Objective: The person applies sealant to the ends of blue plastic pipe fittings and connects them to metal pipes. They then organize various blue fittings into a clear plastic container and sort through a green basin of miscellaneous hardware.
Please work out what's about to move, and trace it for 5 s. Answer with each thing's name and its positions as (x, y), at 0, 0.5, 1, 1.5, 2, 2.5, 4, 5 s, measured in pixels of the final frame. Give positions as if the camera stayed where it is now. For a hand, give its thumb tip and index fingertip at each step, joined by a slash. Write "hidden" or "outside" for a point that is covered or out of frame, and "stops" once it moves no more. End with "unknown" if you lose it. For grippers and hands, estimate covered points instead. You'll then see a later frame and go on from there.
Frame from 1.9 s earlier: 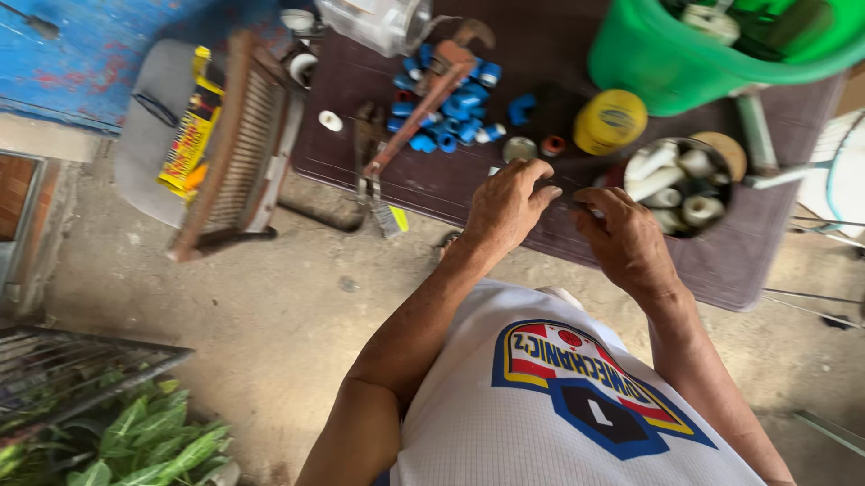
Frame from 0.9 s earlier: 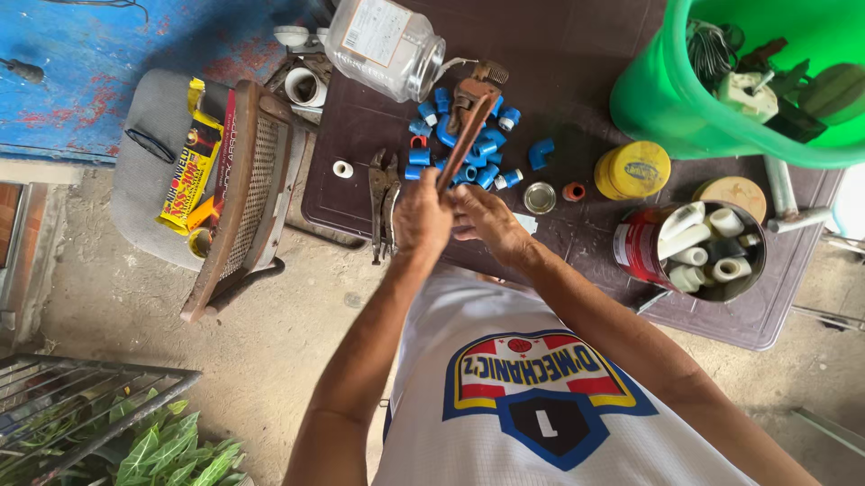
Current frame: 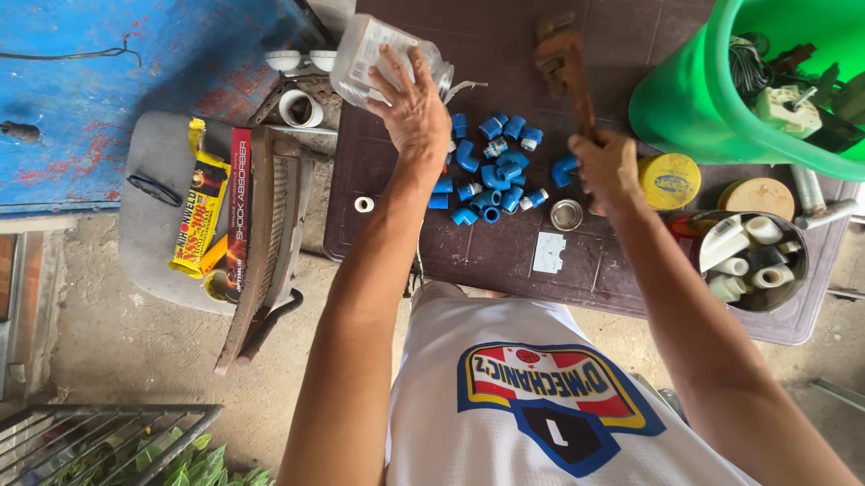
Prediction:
rusty pipe wrench: (574, 86) (575, 50) (582, 80) stops
clear plastic jar: (387, 65) (381, 92) (396, 93) stops
handful of blue pipe fittings: (507, 131) (507, 131) (507, 131) (489, 141) (473, 79) (385, 110) (394, 100) (394, 100)
left hand: (437, 105)/(409, 44) (348, 83)/(328, 70) (406, 158)/(384, 136) (455, 197)/(437, 127) (455, 190)/(444, 155) (456, 182)/(451, 160) (474, 206)/(500, 130) (478, 191)/(498, 141)
right hand: (575, 139)/(578, 152) (578, 119)/(593, 111) (465, 174)/(449, 103) (473, 174)/(462, 131) (444, 109)/(437, 110) (374, 113)/(368, 98) (506, 174)/(517, 124) (503, 197)/(507, 157)

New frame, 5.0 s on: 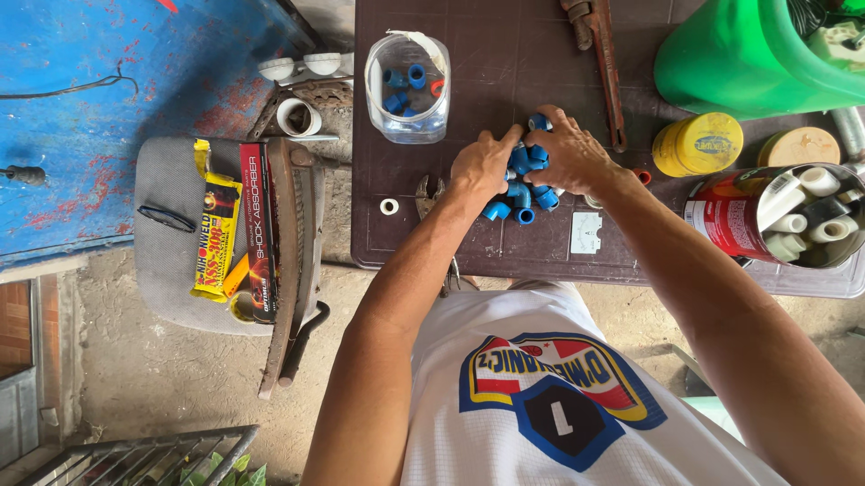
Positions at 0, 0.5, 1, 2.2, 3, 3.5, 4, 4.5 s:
large handful of blue pipe fittings: (527, 153) (527, 148) (525, 146) (394, 77) (422, 97) stops
small white pipe fitting: (389, 207) (389, 207) (389, 207) hidden (384, 218) (518, 189) (660, 214) hidden
left hand: (497, 183)/(514, 129) (506, 180)/(508, 123) (510, 187)/(496, 135) (372, 99)/(351, 57) (392, 216)/(383, 205) (529, 196)/(513, 179) (668, 215)/(658, 197) (536, 188)/(526, 150)
right hand: (527, 186)/(527, 144) (529, 182)/(528, 145) (529, 170)/(536, 132) (370, 118)/(374, 62) (552, 143)/(556, 126) (539, 223)/(550, 173) (646, 229)/(673, 191) (796, 225)/(806, 213)

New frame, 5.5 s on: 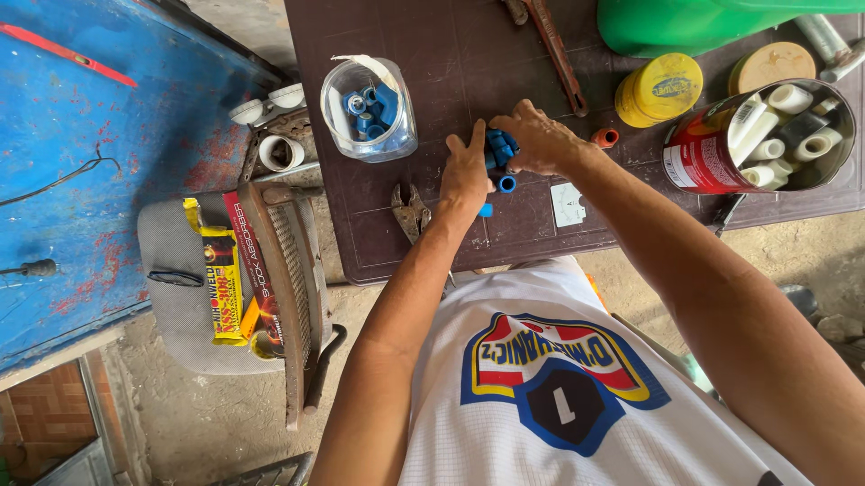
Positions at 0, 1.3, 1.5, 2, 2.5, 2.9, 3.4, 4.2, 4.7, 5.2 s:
clear plastic jar: (369, 109) (369, 109) (369, 109) (369, 109) (361, 116) (386, 118) (477, 120) (474, 116) (471, 99) (471, 99)
small bunch of blue pipe fittings: (497, 154) (491, 159) (476, 145) (328, 124) (333, 125) (333, 125) (473, 119) (468, 113) (468, 86) (468, 86)
short blue pipe coupling: hidden hidden hidden (458, 187) (458, 187) (474, 180) hidden hidden hidden hidden
orange-red pipe fitting: (605, 138) (605, 138) (605, 138) (605, 138) (605, 138) (605, 138) (572, 126) (500, 102) (463, 113) (463, 113)
metal locking pliers: (412, 216) (412, 216) (412, 216) (412, 216) (412, 216) (412, 216) (412, 216) (412, 216) (412, 216) (446, 203)
left hand: (487, 189)/(481, 119) (520, 190)/(490, 138) (510, 184)/(467, 114) (359, 147)/(338, 111) (338, 124)/(302, 91) (353, 133)/(334, 106) (451, 98)/(436, 82) (446, 101)/(440, 88) (418, 151)/(395, 142) (454, 227)/(426, 186)
right hand: (515, 174)/(491, 121) (489, 148)/(486, 125) (481, 133)/(474, 105) (352, 108)/(332, 90) (365, 89)/(359, 79) (477, 184)/(471, 164) (532, 123)/(537, 103) (561, 102)/(564, 77) (577, 191)/(577, 182) (588, 223)/(600, 206)

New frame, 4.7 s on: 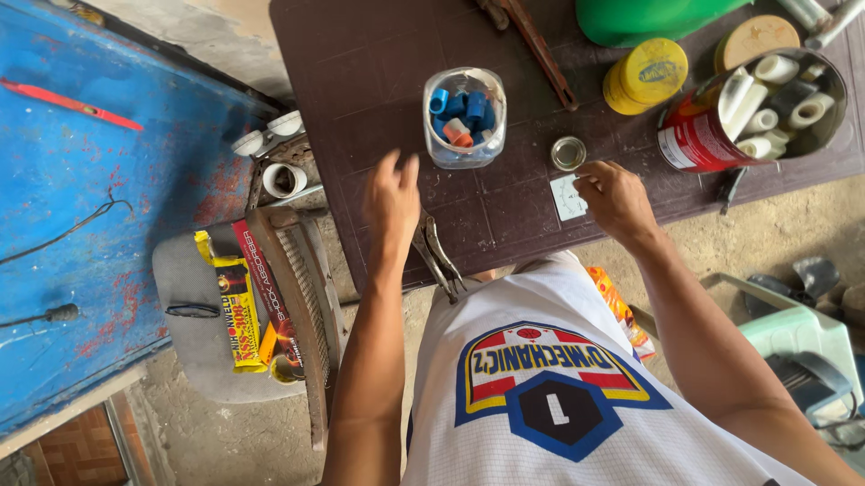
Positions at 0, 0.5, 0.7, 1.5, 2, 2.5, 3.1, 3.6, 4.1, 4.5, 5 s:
clear plastic jar: (465, 119) (465, 119) (465, 119) (465, 119) (465, 119) (465, 119) (465, 119) (465, 119) (491, 106) (496, 105) (489, 104)
tan round jar lid: (758, 38) (758, 38) (758, 38) (758, 38) (758, 38) (768, 14) outside (641, 55) (494, 80) (495, 83) (490, 87)
metal locking pliers: (432, 251) (453, 207) (457, 195) (478, 197) stops
left hand: (416, 154)/(393, 148) (459, 228)/(428, 189) (466, 219)/(443, 185) (614, 195)/(606, 159) (679, 138)/(659, 110) (682, 137)/(651, 115) (636, 150)/(611, 124) (545, 166)/(472, 136) (507, 150)/(459, 60) (509, 147)/(463, 58) (510, 146)/(465, 51)
right hand: (579, 180)/(579, 172) (594, 212)/(605, 194) (612, 221)/(620, 204) (794, 179)/(811, 164) (860, 46)/outside (811, 38)/outside outside (649, 113)/(643, 9) (516, 129)/(472, 45) (514, 133)/(465, 54) (509, 140)/(466, 43)

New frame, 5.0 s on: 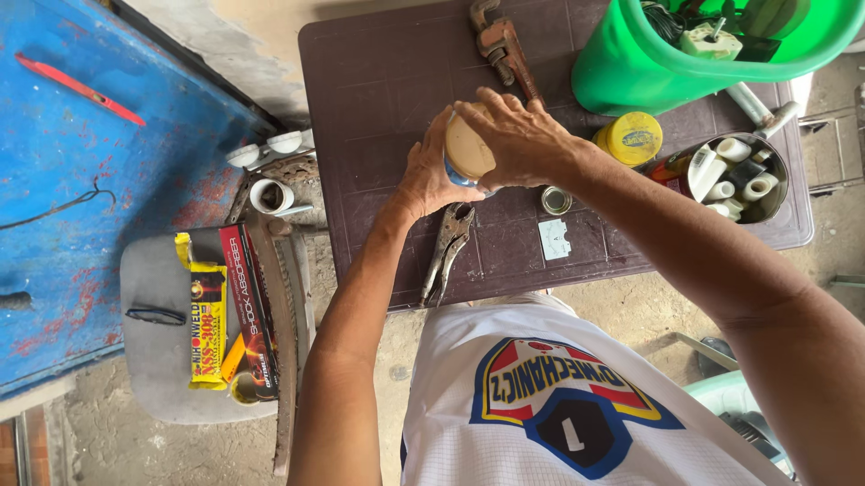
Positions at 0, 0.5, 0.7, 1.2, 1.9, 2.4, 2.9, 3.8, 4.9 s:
clear plastic jar: (468, 159) (465, 154) (468, 158) (473, 158) (474, 157) (477, 159) (438, 123) (433, 108) (433, 108)
tan round jar lid: (472, 144) (470, 140) (471, 137) (476, 136) (476, 139) (480, 140) (436, 96) (434, 84) (434, 84)
metal locking pliers: (449, 250) (449, 250) (449, 250) (449, 250) (449, 250) (449, 250) (449, 250) (449, 210) (420, 203)
small round metal can lid: (556, 200) (556, 200) (556, 200) (556, 200) (556, 200) (556, 200) (556, 200) (556, 200) (722, 280)
left hand: (485, 203)/(451, 108) (489, 196)/(453, 111) (491, 196)/(447, 109) (489, 200)/(445, 115) (492, 200)/(446, 117) (490, 203)/(445, 119) (434, 217)/(400, 194) (466, 234)/(434, 207) (711, 287)/(707, 267)
right hand: (485, 198)/(454, 102) (478, 197)/(464, 97) (464, 177)/(482, 95) (474, 183)/(489, 103) (480, 194)/(474, 108) (478, 193)/(478, 104) (443, 158)/(434, 58) (573, 237)/(594, 210) (726, 297)/(769, 267)

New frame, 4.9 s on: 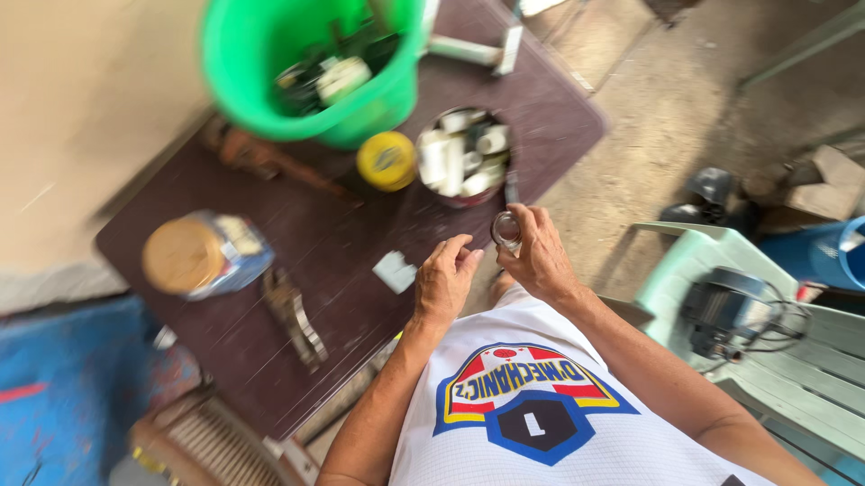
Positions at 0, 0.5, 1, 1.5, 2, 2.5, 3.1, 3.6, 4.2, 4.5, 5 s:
small round metal can lid: (507, 229) (744, 153) (795, 17) outside outside outside outside outside stops
left hand: (479, 255)/(469, 239) (676, 169)/(667, 152) (761, 28)/outside outside outside outside outside outside outside outside outside
right hand: (503, 249)/(512, 205) (738, 165)/(776, 130) (798, 23)/outside outside outside outside outside outside outside outside outside

